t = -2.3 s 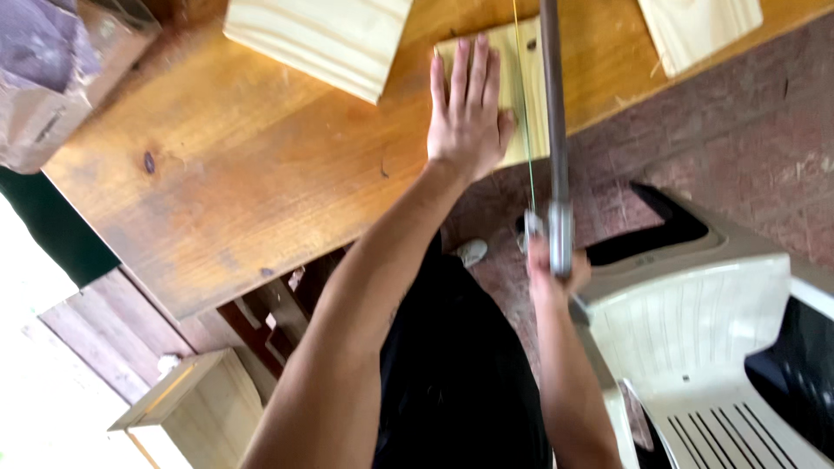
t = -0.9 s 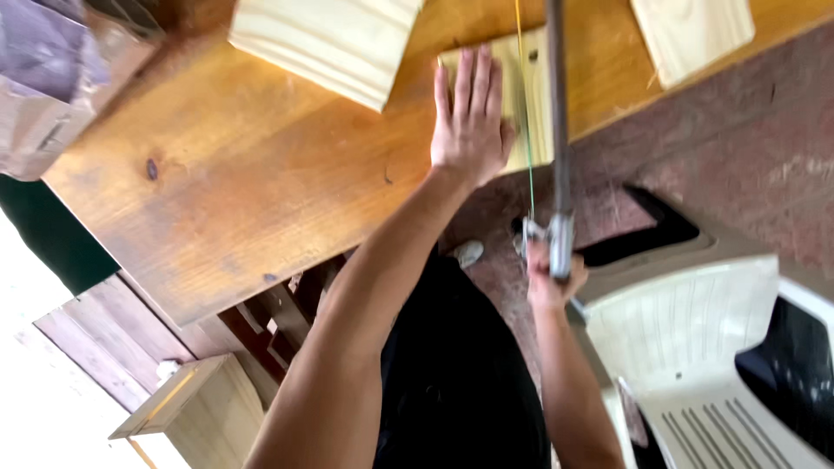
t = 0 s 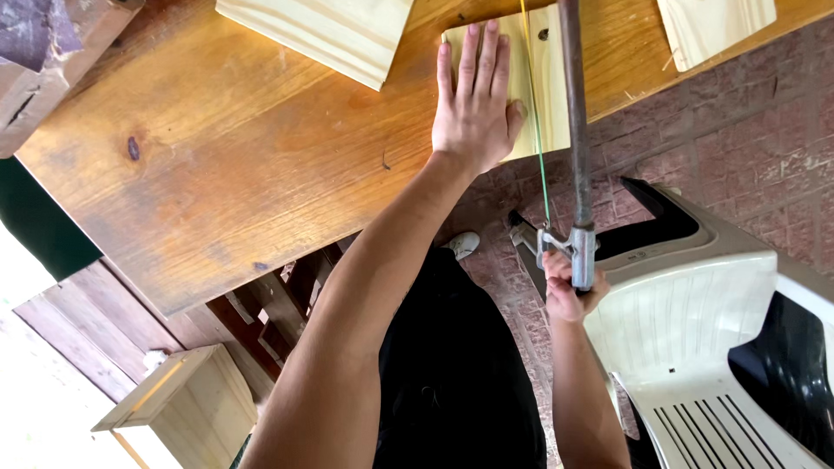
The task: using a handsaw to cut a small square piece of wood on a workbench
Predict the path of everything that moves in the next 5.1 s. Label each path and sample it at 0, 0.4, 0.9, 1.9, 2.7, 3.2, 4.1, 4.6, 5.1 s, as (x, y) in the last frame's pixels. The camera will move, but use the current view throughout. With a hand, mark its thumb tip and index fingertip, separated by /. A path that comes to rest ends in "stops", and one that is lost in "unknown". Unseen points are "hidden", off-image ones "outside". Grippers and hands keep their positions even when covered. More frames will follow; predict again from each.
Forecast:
metal-framed hacksaw: (579, 150) (581, 148) (589, 148) (582, 153) (577, 153) (576, 149) (569, 148) (574, 156) (567, 112)
right hand: (553, 278)/(559, 280) (552, 268)/(559, 271) (554, 274)/(559, 280) (550, 273)/(555, 279) (539, 277)/(543, 283) (538, 276)/(544, 282) (541, 276)/(559, 269) (580, 273)/(556, 246) (570, 247)/(561, 225)

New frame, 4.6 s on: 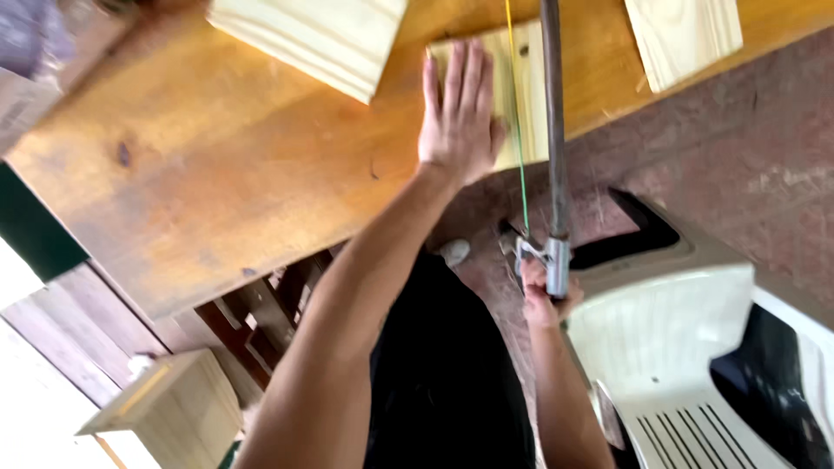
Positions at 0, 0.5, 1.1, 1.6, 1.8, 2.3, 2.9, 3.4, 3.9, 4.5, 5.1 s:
metal-framed hacksaw: (556, 159) (548, 117) (557, 140) (555, 153) (557, 126) (548, 143) (556, 142) (565, 135) (557, 136) (554, 125) (554, 93)
small square wood piece with a dark knot: (491, 100) (486, 86) (497, 87) (493, 89) (496, 82) (493, 81) (495, 78) (496, 77) stops
left hand: (503, 113)/(484, 48) (510, 105)/(490, 40) (509, 106)/(490, 44) (509, 107)/(490, 42) (509, 103)/(493, 39) (508, 95)/(485, 34) (513, 94)/(489, 31) (509, 97)/(489, 32) (515, 110)/(532, 49) (520, 112)/(534, 50) (517, 105)/(526, 37)
right hand: (563, 273)/(540, 246) (552, 248)/(543, 227) (518, 268)/(534, 267) (522, 273)/(523, 274) (522, 252)/(531, 252) (529, 263)/(537, 259) (533, 261)/(540, 261) (538, 264)/(546, 266) (535, 260)/(541, 262) (537, 244)/(549, 246) (533, 209)/(542, 210)

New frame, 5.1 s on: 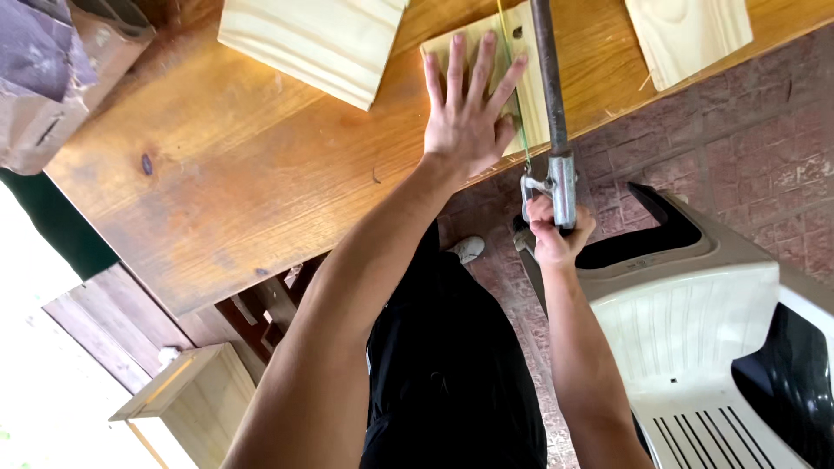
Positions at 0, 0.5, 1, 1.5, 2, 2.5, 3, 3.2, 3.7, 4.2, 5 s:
metal-framed hacksaw: (553, 104) (550, 142) (553, 132) (555, 155) (555, 140) (553, 160) (554, 167) (552, 151) (565, 145) (567, 140) (563, 149)
small square wood piece with a dark knot: (491, 83) (505, 99) (506, 101) (498, 100) (497, 98) (501, 93) (504, 103) (506, 109) (509, 104) (507, 98) (501, 92)
left hand: (515, 117)/(522, 51) (526, 135)/(540, 74) (526, 147)/(529, 71) (526, 131)/(517, 68) (521, 127)/(512, 64) (513, 109)/(495, 53) (522, 121)/(502, 58) (523, 125)/(507, 64) (527, 122)/(509, 61) (524, 115)/(509, 56) (520, 114)/(504, 55)
right hand: (532, 219)/(541, 220) (528, 266)/(533, 270) (524, 251)/(535, 252) (528, 271)/(539, 272) (546, 253)/(542, 251) (521, 259)/(534, 259) (526, 263)/(538, 260) (517, 249)/(524, 248) (530, 237)/(524, 236) (534, 233)/(533, 232) (516, 251)/(529, 249)

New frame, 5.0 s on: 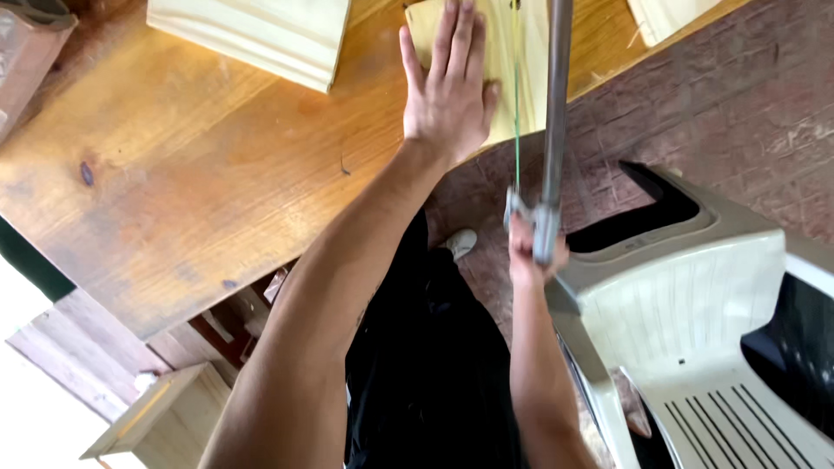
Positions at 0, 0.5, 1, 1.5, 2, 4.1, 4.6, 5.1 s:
metal-framed hacksaw: (555, 130) (555, 117) (578, 124) (564, 151) (562, 141) (569, 147) (563, 141) (567, 136)
small square wood piece with a dark knot: (482, 69) (483, 71) (500, 87) (499, 88) (502, 87) (502, 81) (496, 92) (498, 89)
left hand: (505, 92)/(482, 27) (509, 96)/(485, 30) (517, 110)/(504, 44) (520, 111)/(505, 45) (518, 103)/(504, 39) (521, 111)/(504, 45) (512, 112)/(494, 49) (514, 109)/(496, 43)
right hand: (513, 246)/(527, 243) (547, 234)/(551, 236) (515, 253)/(522, 254) (515, 270)/(524, 268) (528, 255)/(532, 258) (518, 278)/(526, 274) (517, 279)/(528, 276) (524, 275)/(528, 278)

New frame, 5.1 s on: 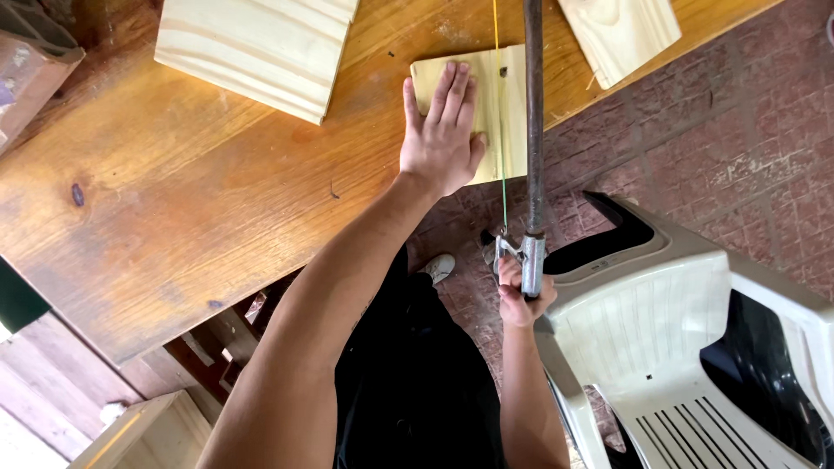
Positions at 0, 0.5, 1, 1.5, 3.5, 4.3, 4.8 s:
metal-framed hacksaw: (536, 159) (530, 160) (529, 168) (534, 159) (522, 134) (528, 147) (534, 133)
left hand: (489, 135)/(472, 78) (490, 135)/(474, 78) (490, 134)/(473, 78) (497, 139)/(479, 80) (499, 131)/(478, 68) stops
right hand: (502, 284)/(506, 288) (502, 283)/(503, 285) (505, 289)/(510, 288) (527, 278)/(527, 280) (497, 248)/(507, 248) (532, 268)/(528, 276) (503, 246)/(510, 249)

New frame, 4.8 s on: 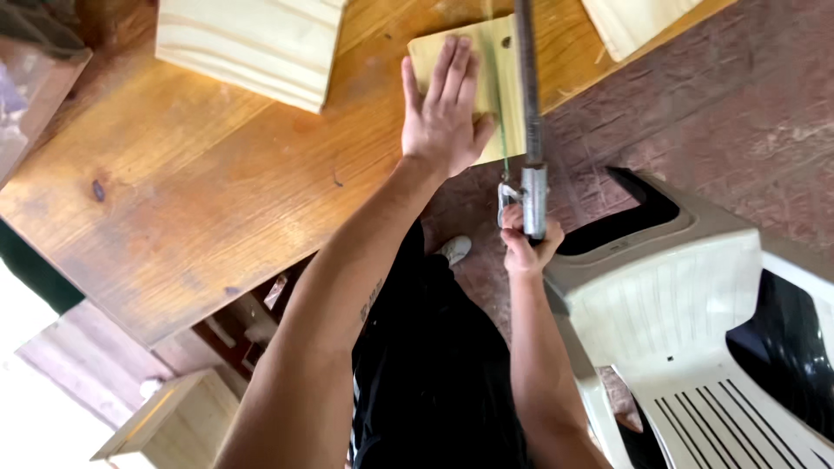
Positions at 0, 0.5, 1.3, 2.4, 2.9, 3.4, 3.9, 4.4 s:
metal-framed hacksaw: (530, 109) (530, 97) (536, 155) (538, 161) (539, 154) (538, 154) (547, 143) (555, 139)
small square wood piece with a dark knot: (472, 94) (473, 87) (474, 92) (478, 88) (481, 89) (480, 71) stops
left hand: (496, 111)/(474, 49) (497, 113)/(478, 52) (498, 109)/(477, 48) (500, 106)/(482, 40) (504, 116)/(484, 54) (497, 91)/(473, 27) stops
right hand: (501, 229)/(509, 232) (495, 240)/(500, 238) (503, 277)/(508, 276) (526, 274)/(526, 271) (531, 279)/(529, 283) (518, 278)/(523, 277) (530, 266)/(536, 270) (530, 265)/(538, 269)

